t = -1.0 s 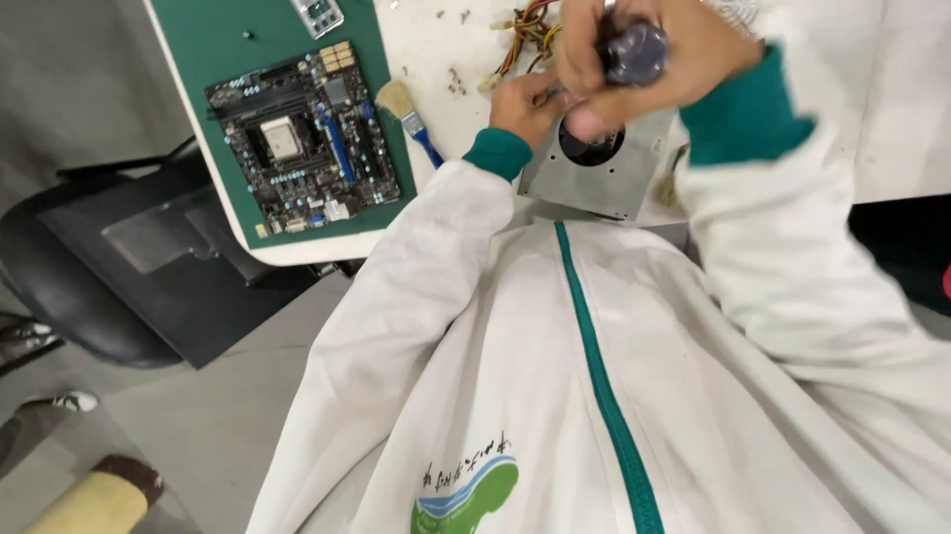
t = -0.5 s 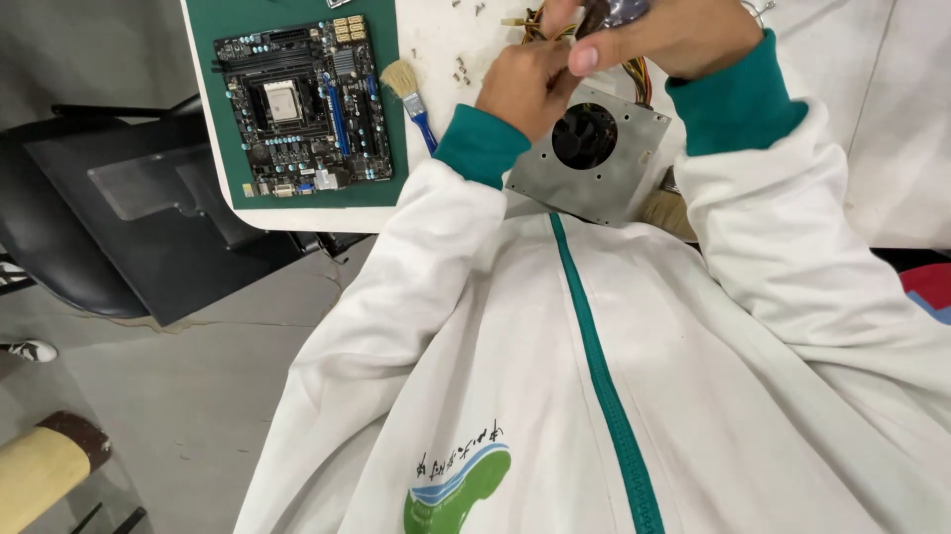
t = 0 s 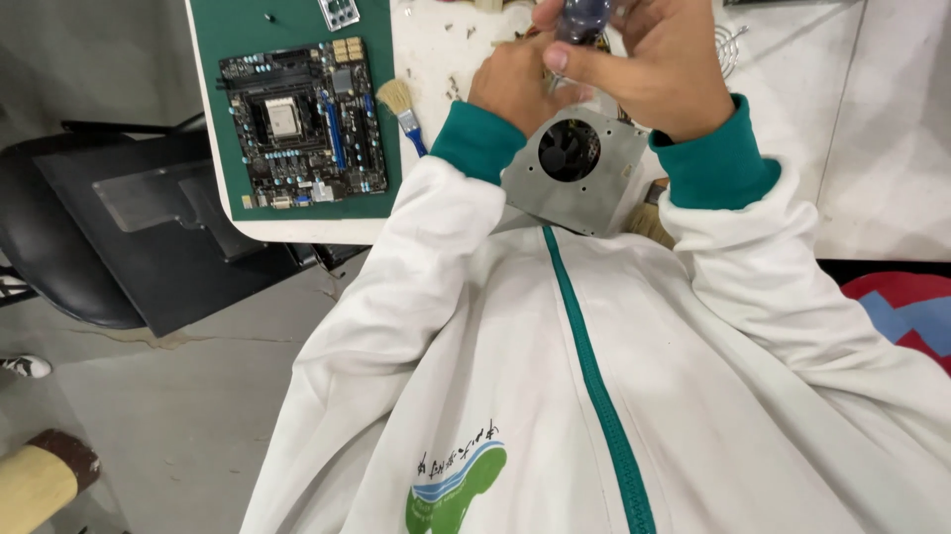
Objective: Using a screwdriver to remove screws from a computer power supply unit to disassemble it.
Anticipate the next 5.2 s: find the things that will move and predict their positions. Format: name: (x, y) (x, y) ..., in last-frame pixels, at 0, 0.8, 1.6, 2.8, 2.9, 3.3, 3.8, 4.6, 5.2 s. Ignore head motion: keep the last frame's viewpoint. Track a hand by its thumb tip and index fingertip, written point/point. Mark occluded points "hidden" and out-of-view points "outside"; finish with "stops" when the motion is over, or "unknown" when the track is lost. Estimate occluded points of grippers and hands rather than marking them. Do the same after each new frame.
screwdriver with dark translucent handle: (578, 27) (610, 43) (599, 41) (576, 46) (569, 59) (579, 44) (627, 36) (791, 124) (672, 106)
left hand: (586, 90)/(566, 51) (567, 86)/(555, 78) (574, 102)/(558, 51) (562, 87)/(545, 92) (559, 92)/(545, 95) (549, 98)/(544, 97) (550, 110)/(552, 105) (459, 154)/(469, 160) (408, 168)/(408, 168)
right hand: (545, 43)/(559, 19) (544, 64)/outside (537, 65)/(548, 36) (531, 104)/outside (530, 108)/(556, 10) (532, 98)/(548, 10) (578, 34)/(584, 26) (767, 87)/(773, 96) (636, 91)/(648, 113)

